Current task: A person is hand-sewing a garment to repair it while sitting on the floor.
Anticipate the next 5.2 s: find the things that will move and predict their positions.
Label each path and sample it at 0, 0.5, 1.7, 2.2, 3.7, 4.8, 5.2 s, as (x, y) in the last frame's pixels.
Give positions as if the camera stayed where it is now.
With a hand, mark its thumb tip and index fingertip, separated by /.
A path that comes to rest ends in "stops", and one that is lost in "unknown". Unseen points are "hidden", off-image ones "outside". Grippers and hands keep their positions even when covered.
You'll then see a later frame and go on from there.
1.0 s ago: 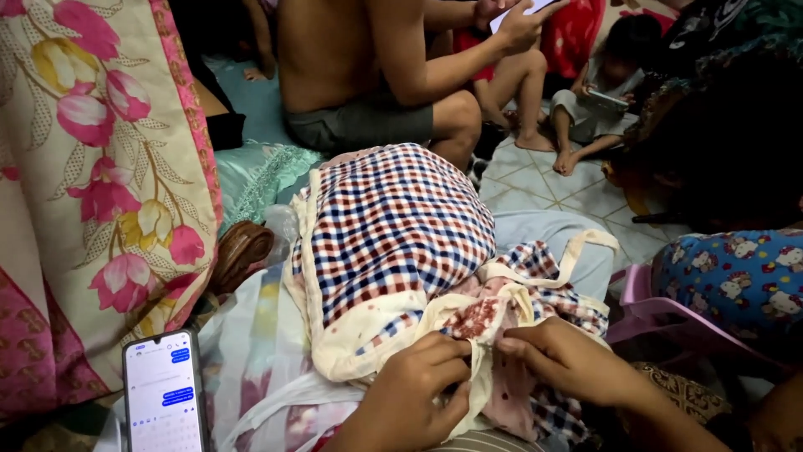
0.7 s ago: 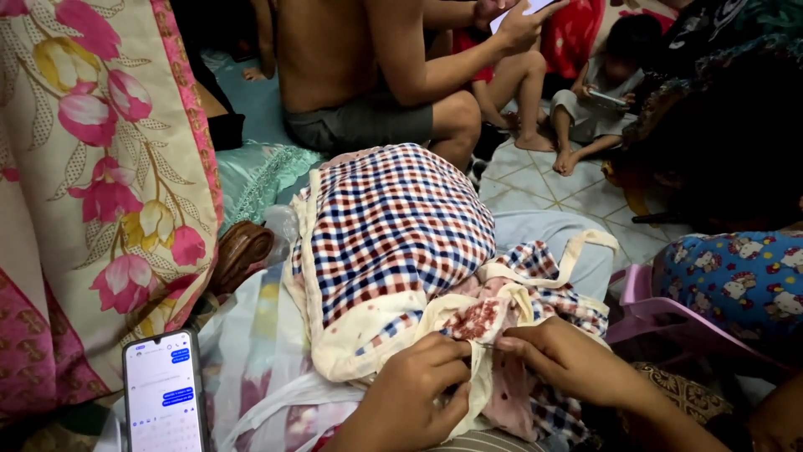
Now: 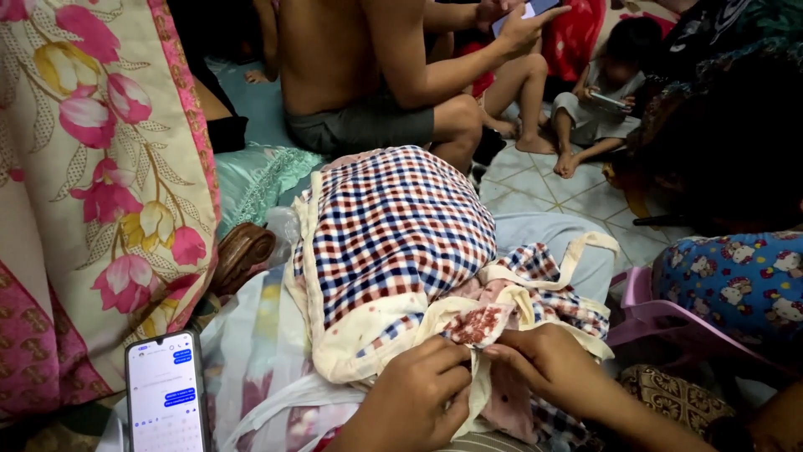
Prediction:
left hand: (469, 395)/(467, 390) (469, 395)/(470, 391) (472, 399)/(473, 393) (472, 403)/(481, 391) (471, 402)/(479, 388) (473, 410)/(476, 391) (476, 411)/(475, 396)
right hand: (494, 351)/(512, 370) (504, 354)/(521, 373) (503, 354)/(518, 370) (489, 334)/(501, 342) (502, 362)/(518, 372) stops

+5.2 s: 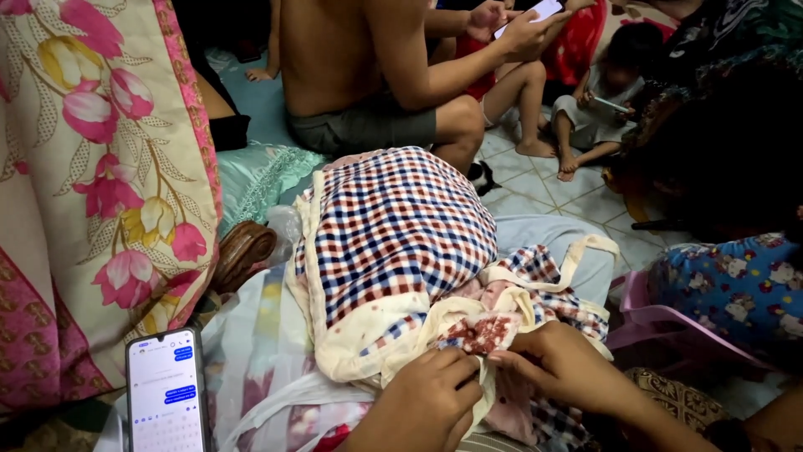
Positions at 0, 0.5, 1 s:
checkered garment with cream trim: (454, 304) (453, 313) (436, 316)
left hand: (476, 413)/(475, 398) (461, 422)/(461, 405) (381, 399)/(378, 399)
right hand: (499, 360)/(518, 375) (531, 379)/(497, 351) (508, 346)/(491, 334)

